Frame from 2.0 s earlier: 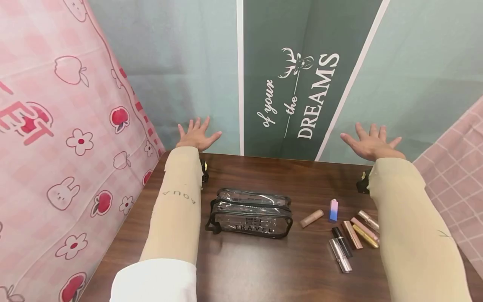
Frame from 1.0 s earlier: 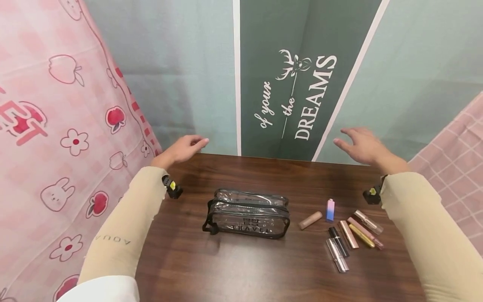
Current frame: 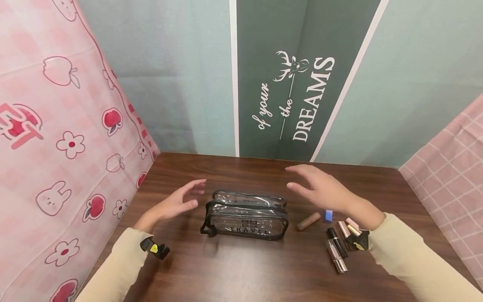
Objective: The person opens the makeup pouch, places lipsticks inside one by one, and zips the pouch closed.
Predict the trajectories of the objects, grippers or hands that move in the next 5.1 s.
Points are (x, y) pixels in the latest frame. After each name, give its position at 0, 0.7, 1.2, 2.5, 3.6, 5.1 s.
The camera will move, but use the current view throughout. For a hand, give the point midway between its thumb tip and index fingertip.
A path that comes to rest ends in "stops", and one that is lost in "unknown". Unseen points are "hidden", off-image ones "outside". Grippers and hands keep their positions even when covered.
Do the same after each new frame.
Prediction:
clear makeup pouch with black trim: (246, 216) (245, 216) (245, 215) (246, 207) (250, 205) (252, 211)
left hand: (207, 192) (219, 214) (223, 217) (221, 202) (229, 197) (235, 198)
right hand: (293, 177) (266, 207) (266, 206) (277, 206) (274, 191) (232, 198)

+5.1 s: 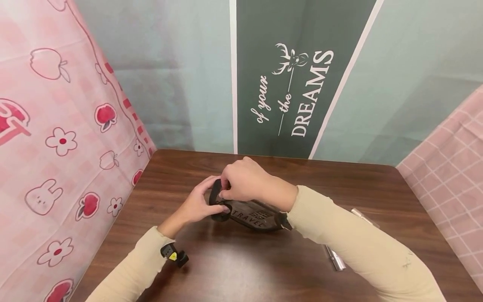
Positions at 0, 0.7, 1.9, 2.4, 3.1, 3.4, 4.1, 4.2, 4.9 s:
clear makeup pouch with black trim: (250, 209) (250, 209) (248, 209) (248, 207) (248, 205) (247, 205) (247, 204) (246, 204) (242, 203)
left hand: (232, 195) (232, 195) (229, 196) (225, 197) (220, 198) (218, 199) (217, 198) (216, 199) (212, 202)
right hand: (230, 195) (229, 195) (235, 186) (238, 185) (242, 185) (243, 185) (245, 185) (246, 185) (254, 189)

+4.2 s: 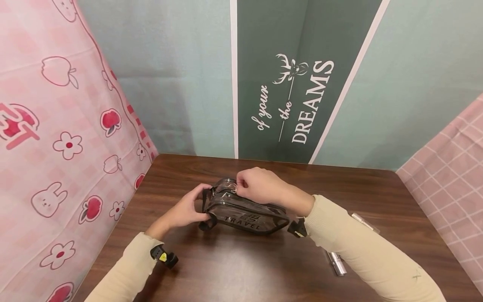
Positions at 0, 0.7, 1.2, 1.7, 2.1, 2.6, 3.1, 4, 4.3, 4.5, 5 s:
right hand: (245, 191) (254, 195) (258, 196) (257, 200) (257, 200) (257, 201) (261, 201) (287, 204) (290, 206) stops

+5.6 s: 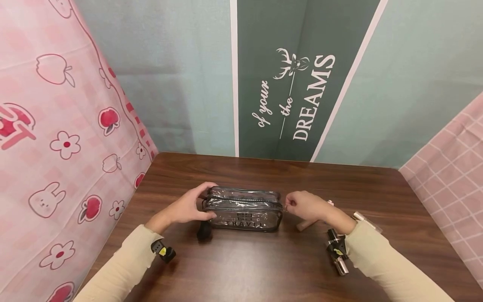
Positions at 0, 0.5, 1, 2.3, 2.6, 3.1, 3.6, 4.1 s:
right hand: (294, 211) (292, 215) (291, 212) (313, 228) stops

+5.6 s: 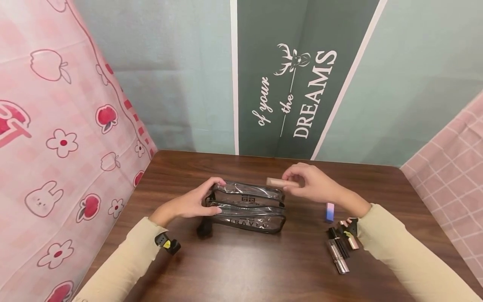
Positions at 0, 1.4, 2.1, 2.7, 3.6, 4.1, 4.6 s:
beige lipstick tube: (281, 183) (252, 198) hidden hidden hidden hidden hidden
right hand: (290, 187) (258, 201) (259, 199) (266, 194) (311, 181) (331, 194) (337, 207)

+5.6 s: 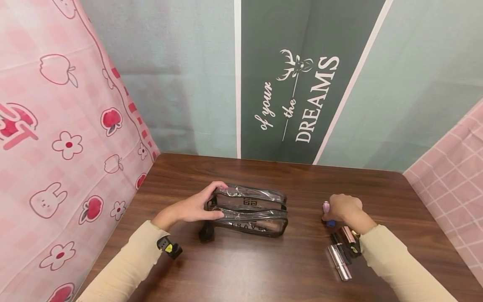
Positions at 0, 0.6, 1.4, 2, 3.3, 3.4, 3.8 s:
pink and blue gradient lipstick: (328, 214) (318, 204) (294, 177) (270, 189) (261, 202) (263, 200) (254, 210)
right hand: (337, 218) (329, 210) (304, 184) (277, 193) (264, 205) stops

